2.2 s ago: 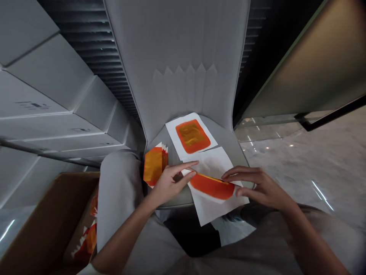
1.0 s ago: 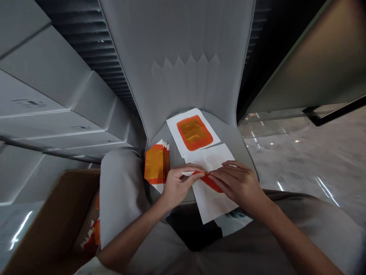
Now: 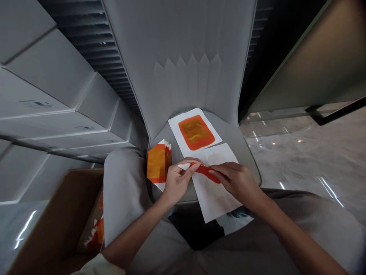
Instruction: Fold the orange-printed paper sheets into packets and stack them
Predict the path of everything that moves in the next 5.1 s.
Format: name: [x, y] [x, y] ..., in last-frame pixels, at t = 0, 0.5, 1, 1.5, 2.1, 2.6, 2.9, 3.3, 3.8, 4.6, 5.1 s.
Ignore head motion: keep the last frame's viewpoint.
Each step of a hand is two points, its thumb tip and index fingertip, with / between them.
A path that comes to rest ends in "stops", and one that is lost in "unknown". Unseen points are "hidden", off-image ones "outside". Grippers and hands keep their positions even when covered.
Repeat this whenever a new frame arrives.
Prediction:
orange and gold folded paper packet: [205, 171] [204, 169] [203, 167] [204, 165] [199, 160] [192, 150] [158, 166] [154, 169] [158, 168] stops
left hand: [200, 164]/[204, 165] [193, 160]/[203, 159] [185, 154]/[192, 153] [189, 159]/[193, 158] [184, 166]/[190, 162] [190, 192]/[192, 174] [127, 161]/[132, 154] [148, 175]/[148, 161] [160, 182]/[153, 164] [165, 183]/[157, 166] [168, 187]/[159, 170]
right hand: [213, 172]/[209, 170] [218, 169]/[212, 170] [219, 168]/[215, 168] [225, 167]/[221, 165] [221, 156]/[218, 151] [196, 158]/[196, 158] [161, 163]/[171, 165] [160, 167]/[166, 157] [165, 169]/[156, 158] [164, 177]/[157, 157] [165, 171]/[157, 153]

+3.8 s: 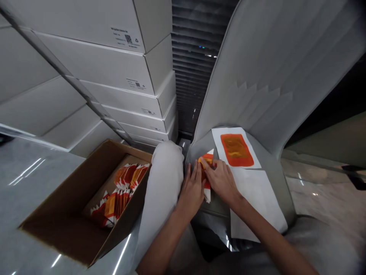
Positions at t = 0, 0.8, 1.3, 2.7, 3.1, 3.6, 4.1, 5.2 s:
left hand: [202, 182]/[203, 163] [206, 184]/[205, 166] [204, 189]/[202, 170] [204, 190]/[203, 172] [205, 189]/[203, 171] [204, 188]/[202, 170] [208, 189]/[206, 170] [241, 216]/[265, 214]
right hand: [208, 171]/[202, 158] [204, 178]/[202, 157] [205, 173]/[204, 154] [211, 173]/[212, 149] [206, 189]/[200, 166] [205, 163]/[204, 146] [220, 158]/[221, 138] [291, 236]/[275, 210]

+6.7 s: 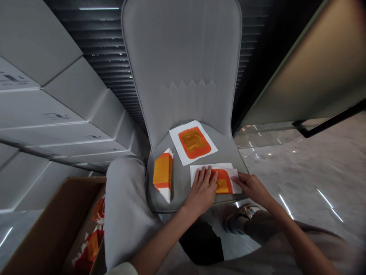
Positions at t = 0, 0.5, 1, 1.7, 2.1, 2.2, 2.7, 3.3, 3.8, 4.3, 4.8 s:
right hand: [232, 177]/[239, 186] [229, 173]/[238, 181] [230, 171]/[234, 178] [230, 170]/[234, 178] [231, 169]/[234, 178] [231, 169]/[234, 178] [231, 169]/[235, 174] [216, 197]/[217, 176] [214, 205]/[219, 176] [211, 201]/[215, 176] [219, 206]/[218, 187]

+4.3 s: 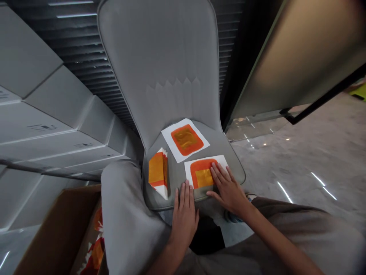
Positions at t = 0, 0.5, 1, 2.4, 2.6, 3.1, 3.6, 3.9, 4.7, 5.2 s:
left hand: [197, 206]/[194, 186] [196, 205]/[193, 185] [197, 207]/[192, 186] [207, 184]/[207, 170] [205, 180]/[207, 170] [203, 177]/[203, 175] [197, 176]/[204, 167] [208, 180]/[206, 165] [213, 182]/[210, 166] [214, 182]/[209, 165]
right hand: [206, 193]/[208, 169] [215, 197]/[212, 179] [230, 190]/[236, 172] [217, 184]/[210, 172] [218, 182]/[211, 174] [222, 175]/[218, 171] [218, 165]/[219, 165] [216, 162]/[218, 163] [222, 161]/[226, 161] [222, 160]/[225, 162]

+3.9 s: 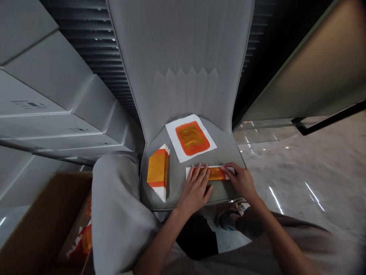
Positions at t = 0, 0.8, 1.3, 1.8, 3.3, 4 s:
left hand: [212, 186]/[211, 170] [217, 190]/[215, 171] [218, 190]/[215, 170] [220, 193]/[215, 170] [203, 200]/[192, 176] [201, 187]/[201, 169]
right hand: [223, 168]/[224, 167] [228, 167]/[232, 167] [229, 166]/[231, 167] [229, 168]/[228, 163] [225, 183]/[227, 168] [227, 180]/[228, 166]

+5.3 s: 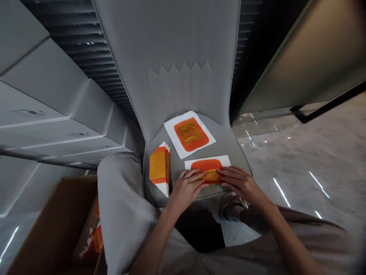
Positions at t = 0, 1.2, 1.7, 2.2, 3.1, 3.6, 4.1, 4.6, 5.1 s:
white paper sheet with orange print: [209, 170] [208, 169] [209, 168] [209, 168] [206, 170] [214, 170] [213, 167] [212, 175] [213, 177]
left hand: [207, 185]/[208, 182] [201, 172]/[199, 174] [209, 189]/[214, 173] [216, 196]/[211, 174] [204, 196]/[191, 178] [211, 195]/[204, 175] [200, 178]/[203, 164] [205, 180]/[211, 166] [212, 184]/[216, 175]
right hand: [225, 184]/[217, 177] [220, 171]/[223, 171] [219, 170]/[231, 164] [215, 184]/[205, 171] [222, 169]/[225, 151] [224, 173]/[222, 175] [209, 199]/[203, 176] [230, 164]/[226, 156] [219, 171]/[215, 156]

